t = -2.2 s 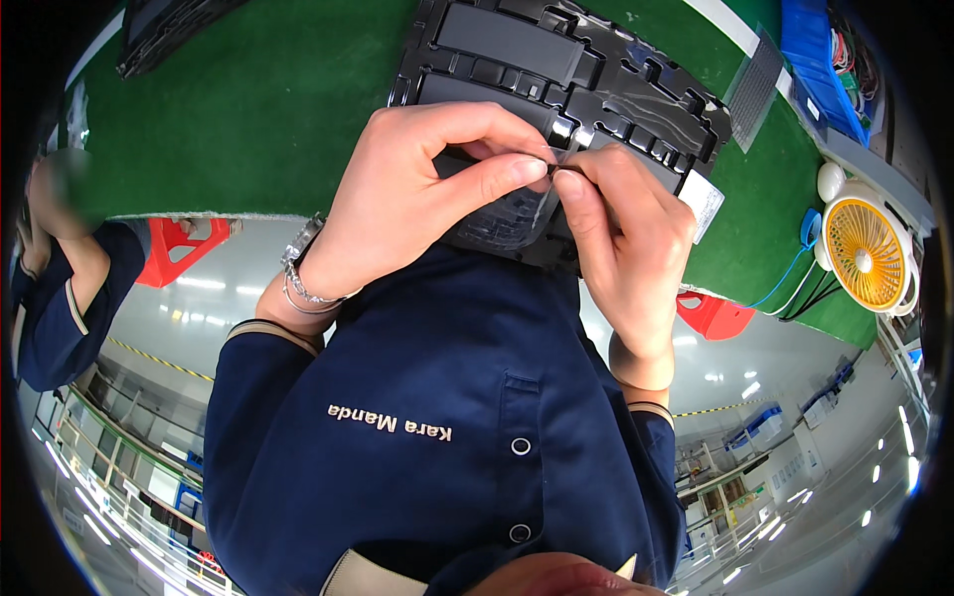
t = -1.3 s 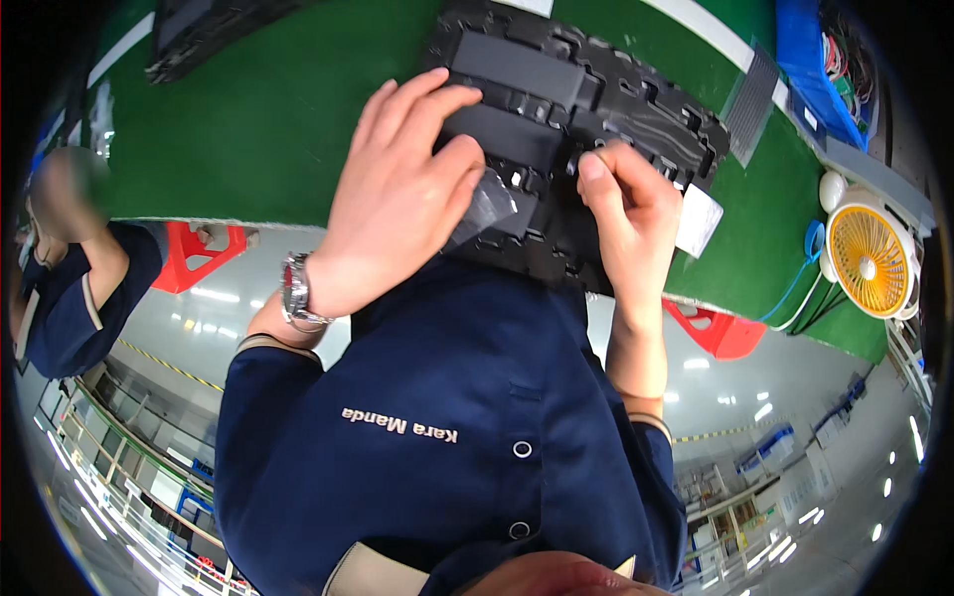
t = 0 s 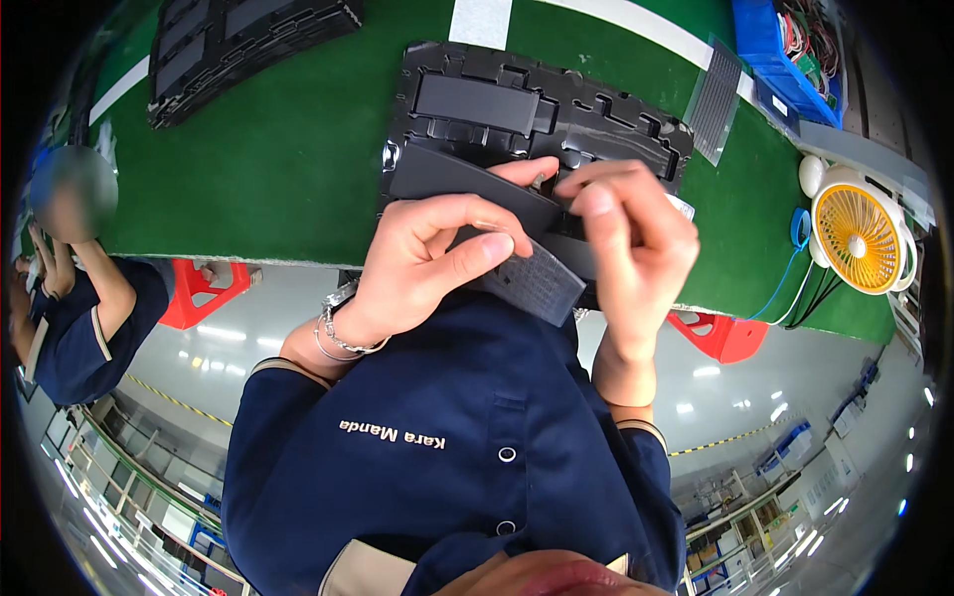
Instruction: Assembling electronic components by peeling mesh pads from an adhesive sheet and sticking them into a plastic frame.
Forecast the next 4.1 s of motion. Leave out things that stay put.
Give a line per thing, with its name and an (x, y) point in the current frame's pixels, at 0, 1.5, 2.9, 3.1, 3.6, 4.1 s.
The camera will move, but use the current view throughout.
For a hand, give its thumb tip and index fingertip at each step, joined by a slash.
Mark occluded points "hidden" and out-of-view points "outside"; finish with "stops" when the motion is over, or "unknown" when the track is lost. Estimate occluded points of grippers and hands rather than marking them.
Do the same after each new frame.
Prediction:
clear adhesive sheet of mesh pads: (534, 280) (548, 296) (442, 224) (479, 223) (483, 247) (475, 245)
black rectangular plastic frame: (471, 185) (482, 191) (461, 164) stops
left hand: (510, 247)/(519, 253) (529, 259)/(536, 261) (393, 197)/(409, 182) (442, 198)/(457, 187) (479, 219)/(479, 209) (448, 210)/(450, 211)
right hand: (581, 195)/(581, 196) (569, 189)/(563, 186) (523, 187)/(543, 168) (486, 261)/(502, 253) (501, 222)/(519, 222) (508, 231)/(525, 239)

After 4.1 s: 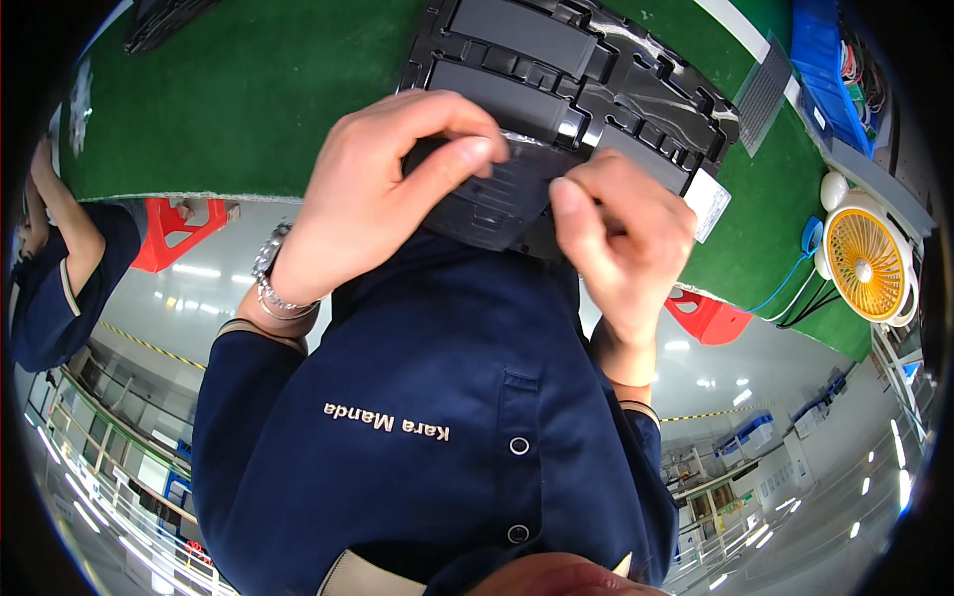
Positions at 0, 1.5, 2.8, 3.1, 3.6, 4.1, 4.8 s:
clear adhesive sheet of mesh pads: (504, 194) (565, 264) (574, 269) (573, 272) (573, 272) (570, 254) (425, 160)
black rectangular plastic frame: (484, 179) (485, 125) (490, 131) (490, 129) (491, 131) (489, 127) (493, 167)
small black mesh pad: hidden (622, 142) (597, 148) (597, 146) (595, 149) hidden hidden
left hand: (477, 148)/(477, 149) (536, 212)/(537, 216) (550, 235)/(550, 235) (548, 235)/(549, 236) (550, 238)/(554, 235) (548, 213)/(552, 214) (355, 151)/(369, 140)
right hand: (549, 183)/(566, 196) (627, 145)/(625, 144) (602, 152)/(602, 154) (600, 149)/(599, 150) (598, 151)/(603, 152) (598, 131)/(618, 133) (564, 192)/(566, 176)

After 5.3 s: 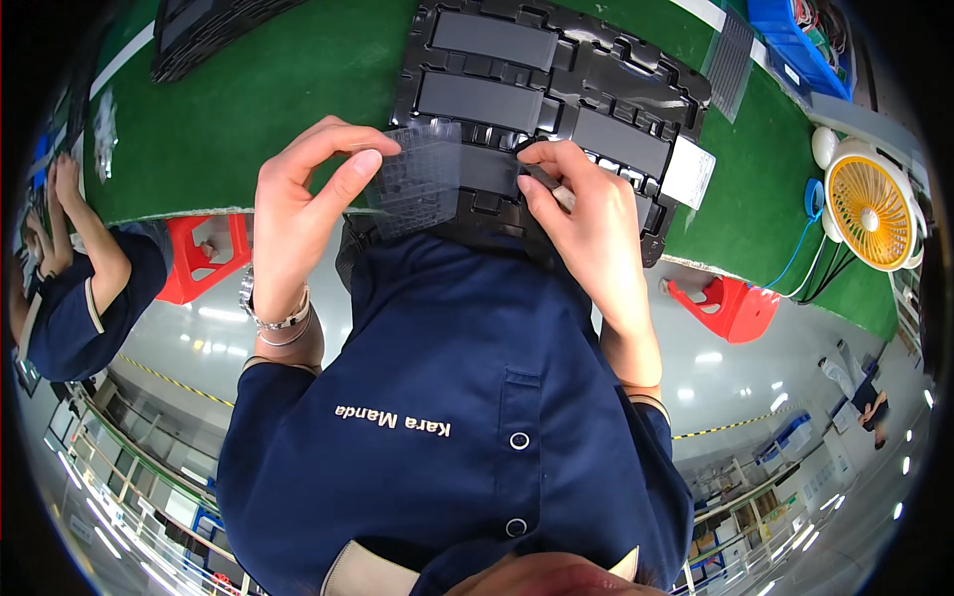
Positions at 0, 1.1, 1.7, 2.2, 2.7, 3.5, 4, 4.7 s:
clear adhesive sheet of mesh pads: (414, 182) (562, 212) (563, 273) (561, 270) (613, 249) (624, 308) stops
black rectangular plastic frame: (465, 168) hidden (429, 160) stops
black rectangular plastic frame: hidden hidden (612, 206) (606, 209) (612, 165) (567, 165) stops
small black mesh pad: hidden (569, 184) hidden hidden (670, 178) (634, 178) stops
left hand: (378, 157)/(388, 146) (555, 185)/(548, 175) (556, 216)/(550, 211) (560, 215)/(566, 208) (573, 213)/(573, 210) (587, 239)/(591, 242) stops
right hand: (529, 182)/(537, 160) (573, 192)/(587, 194) (671, 205)/(668, 221) (653, 225)/(655, 233) (660, 191)/(658, 201) (641, 183)/(638, 183) stops

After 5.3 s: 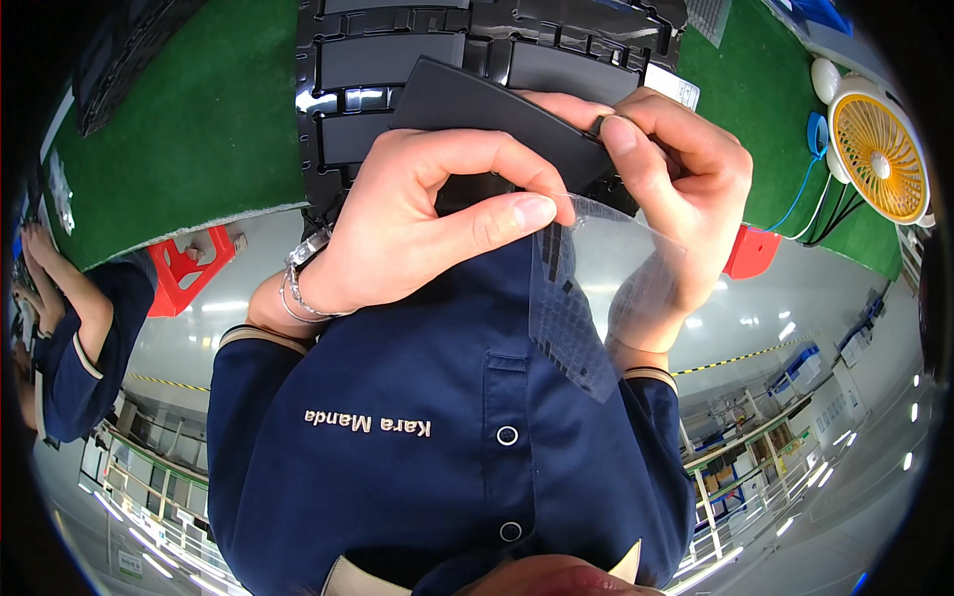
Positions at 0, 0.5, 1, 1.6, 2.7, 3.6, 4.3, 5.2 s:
clear adhesive sheet of mesh pads: (592, 291) (560, 214) (518, 186) (541, 183) (522, 190) (538, 179) (547, 175) (580, 154)
black rectangular plastic frame: (504, 119) (567, 104) (556, 147) hidden hidden hidden (565, 150) (565, 150)
left hand: (537, 211)/(545, 211) (500, 156)/(512, 152) (450, 124)/(459, 104) (508, 145)/(505, 143) (520, 160)/(505, 171) (535, 148)/(524, 158) (527, 125)/(515, 130) (534, 100)/(538, 96)
right hand: (598, 125)/(605, 135) (635, 151)/(645, 132) (610, 156)/(627, 141) (541, 177)/(559, 167) (540, 178)/(553, 175) (556, 160)/(567, 163) (580, 161)/(594, 172) (631, 109)/(635, 116)

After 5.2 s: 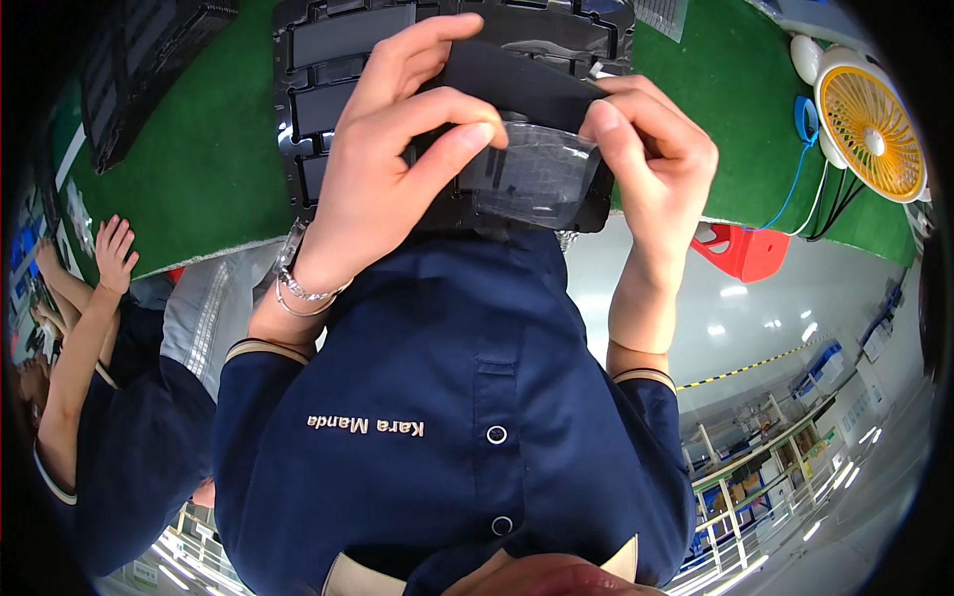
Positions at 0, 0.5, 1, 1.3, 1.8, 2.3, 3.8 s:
clear adhesive sheet of mesh pads: (529, 173) (518, 318) (527, 279) (528, 283) (539, 284) (542, 279) (347, 132)
black rectangular plastic frame: (522, 86) (460, 123) (433, 121) (441, 120) (445, 120) (443, 119) (537, 26)
small black mesh pad: hidden (550, 138) (576, 96) (537, 108) (541, 106) (540, 103) hidden
left hand: (478, 128)/(484, 123) (483, 224)/(493, 235) (461, 185)/(485, 207) (464, 183)/(485, 207) (469, 183)/(488, 214) (471, 183)/(491, 207) (294, 126)/(304, 125)
right hand: (577, 121)/(586, 127) (549, 147)/(553, 162) (575, 93)/(571, 96) (538, 107)/(540, 111) (543, 105)/(541, 110) (543, 101)/(540, 107) (593, 27)/(608, 18)

